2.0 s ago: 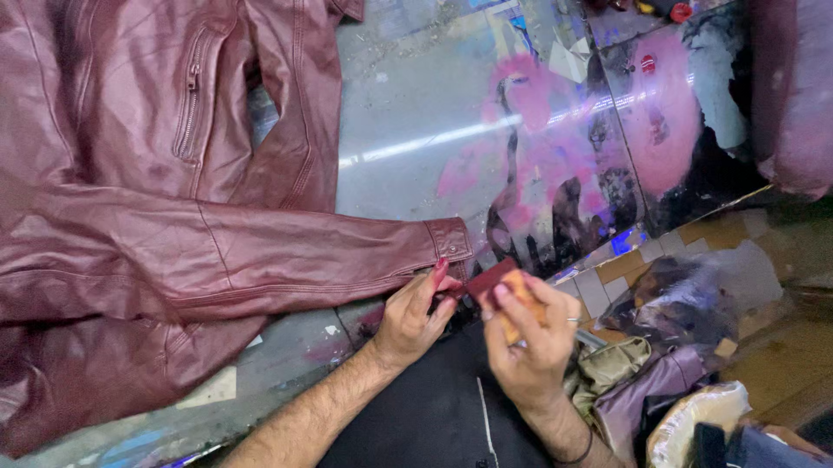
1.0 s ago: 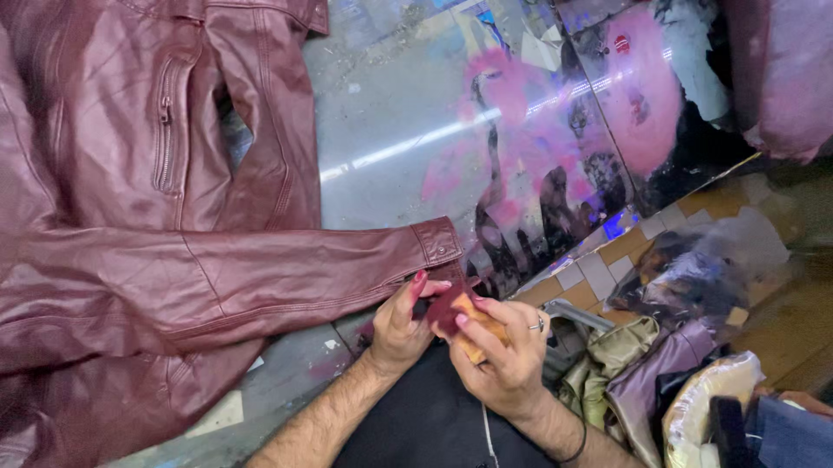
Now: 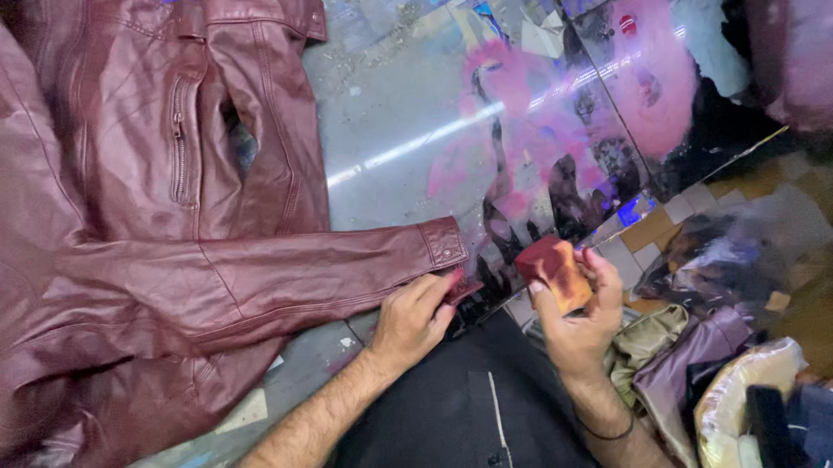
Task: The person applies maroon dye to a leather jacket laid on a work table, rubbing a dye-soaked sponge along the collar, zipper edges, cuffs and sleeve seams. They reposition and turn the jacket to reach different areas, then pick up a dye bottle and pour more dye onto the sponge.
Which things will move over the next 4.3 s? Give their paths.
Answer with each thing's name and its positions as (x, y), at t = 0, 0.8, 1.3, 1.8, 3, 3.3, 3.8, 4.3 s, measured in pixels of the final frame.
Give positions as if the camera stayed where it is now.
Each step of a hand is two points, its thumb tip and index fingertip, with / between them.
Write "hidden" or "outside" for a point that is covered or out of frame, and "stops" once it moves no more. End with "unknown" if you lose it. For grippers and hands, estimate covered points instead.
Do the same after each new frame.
maroon leather jacket: (85, 172) (90, 165) (96, 192) (120, 208) (116, 203) (112, 203) (106, 204) (105, 180)
dye-soaked orange sponge: (554, 273) (570, 308) (502, 290) (499, 257) (497, 281) (508, 254) (541, 232) (670, 81)
left hand: (449, 306)/(455, 273) (438, 298)/(454, 303) (488, 244)/(499, 240) (502, 234)/(511, 230) (501, 239)/(509, 233) (501, 238)/(506, 229) (494, 238)/(504, 232) (450, 255)/(500, 238)
right hand: (534, 285)/(586, 252) (558, 322)/(612, 298) (497, 298)/(529, 292) (503, 269)/(511, 263) (496, 282)/(511, 288) (513, 263)/(521, 270) (526, 234)/(577, 212) (639, 100)/(699, 58)

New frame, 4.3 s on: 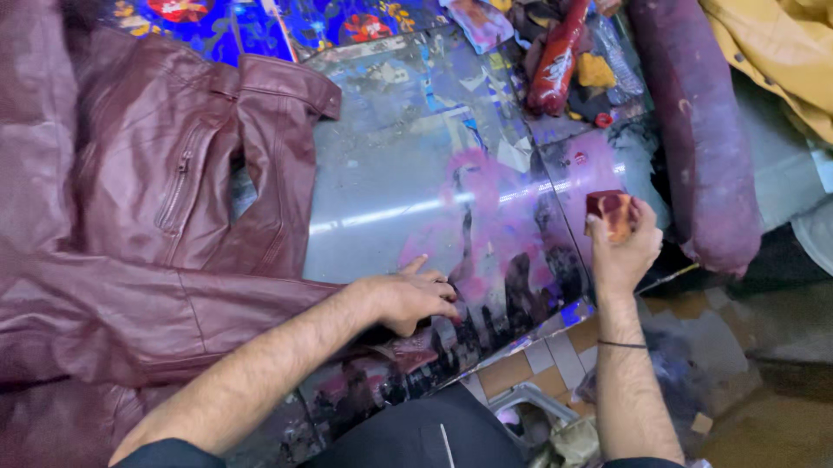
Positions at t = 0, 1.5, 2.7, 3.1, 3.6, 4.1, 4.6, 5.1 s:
maroon leather jacket: (98, 202) (39, 251) (72, 295) (140, 260) (145, 242) outside outside outside
left hand: (410, 328)/(458, 320) outside (251, 440)/(239, 447) (245, 410)/(274, 405) (187, 434)/(224, 420) outside outside outside
right hand: (588, 223)/(633, 202) (370, 179)/(365, 137) (304, 138)/(293, 96) outside/(7, 253) outside outside outside (178, 289)/(147, 270)

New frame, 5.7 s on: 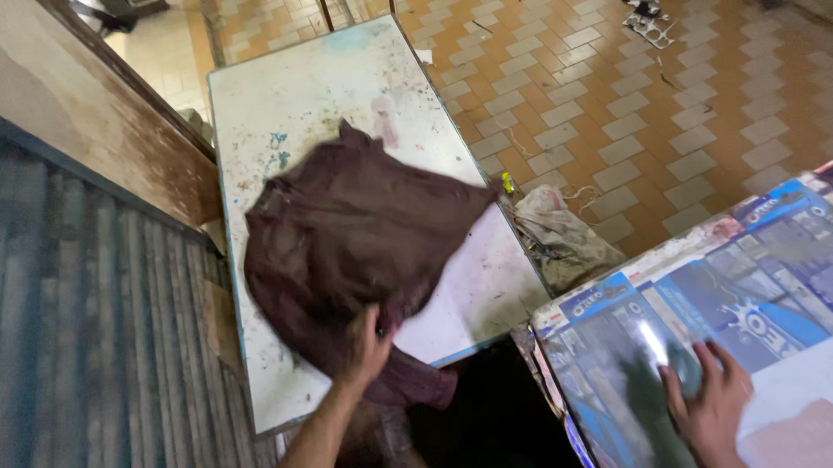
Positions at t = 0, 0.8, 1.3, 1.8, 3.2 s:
maroon leather jacket: (354, 241) (386, 329) (391, 334) (392, 341) (351, 237)
left hand: (398, 327)/(382, 307) (405, 184)/(381, 160) (344, 251)/(332, 228) (394, 249)/(372, 235) (311, 152)/(292, 121)
right hand: (667, 366)/(701, 343) (603, 284)/(623, 246) (606, 289)/(627, 256) (607, 280)/(629, 250) (601, 292)/(624, 264)

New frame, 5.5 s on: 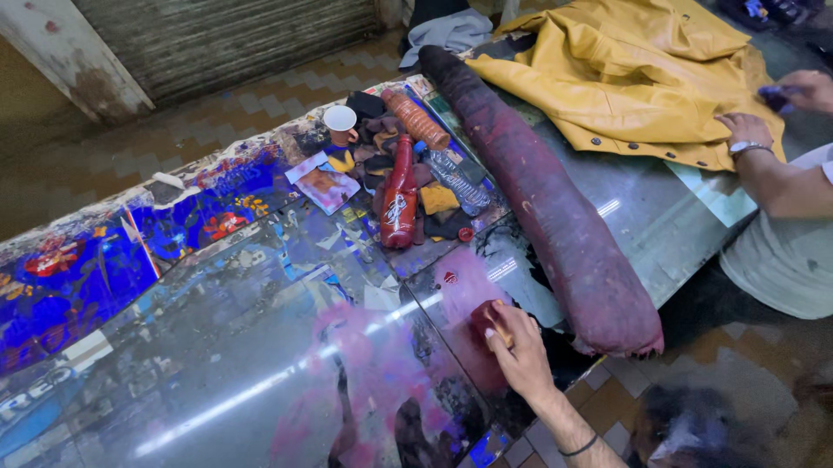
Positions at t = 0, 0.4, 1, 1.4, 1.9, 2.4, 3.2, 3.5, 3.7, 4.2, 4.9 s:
dye-soaked orange sponge: (491, 322) (495, 295) (474, 304) (521, 332) (511, 311) (502, 325) (487, 343) (485, 346) (507, 319) (451, 285) (486, 340)
red dye bottle: (400, 198) (400, 198) (400, 198) (405, 187) (388, 225) (442, 384) (450, 399) (450, 398) (432, 404) (417, 422) (440, 385)
right hand: (492, 333)/(498, 306) (493, 302)/(495, 278) (478, 310)/(472, 304) (545, 321)/(523, 317) (536, 310)/(512, 297) (525, 330)/(509, 308) (506, 358)/(500, 333) (505, 357)/(500, 335) (525, 325)/(522, 304) (456, 298)/(451, 284) (512, 349)/(506, 329)

